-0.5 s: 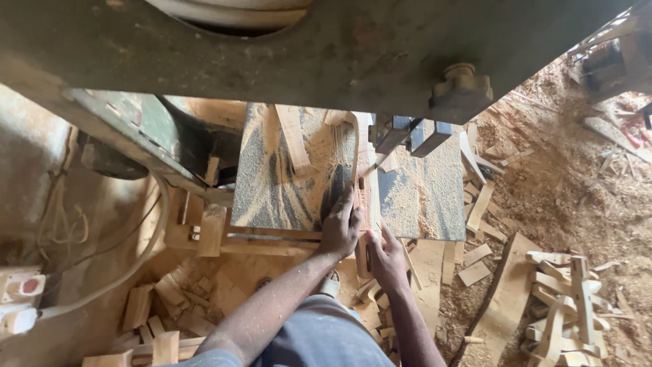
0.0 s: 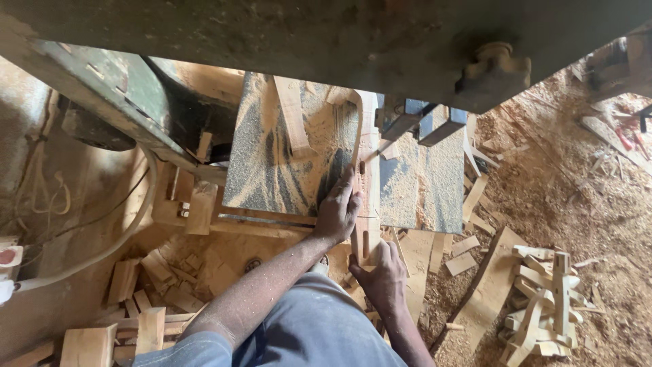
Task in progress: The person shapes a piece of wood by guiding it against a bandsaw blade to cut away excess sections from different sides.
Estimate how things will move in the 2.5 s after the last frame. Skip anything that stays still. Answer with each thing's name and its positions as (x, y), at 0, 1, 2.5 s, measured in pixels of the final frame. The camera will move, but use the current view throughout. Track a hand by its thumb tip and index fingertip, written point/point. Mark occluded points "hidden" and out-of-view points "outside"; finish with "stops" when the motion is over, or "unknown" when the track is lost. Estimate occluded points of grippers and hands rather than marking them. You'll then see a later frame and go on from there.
long curved wooden piece with slots: (367, 181) (369, 171) (372, 161)
left hand: (357, 194)/(348, 166) (361, 179)/(351, 152) (364, 163)/(353, 137)
right hand: (352, 263)/(375, 247) (359, 248)/(378, 231) (361, 233)/(381, 219)

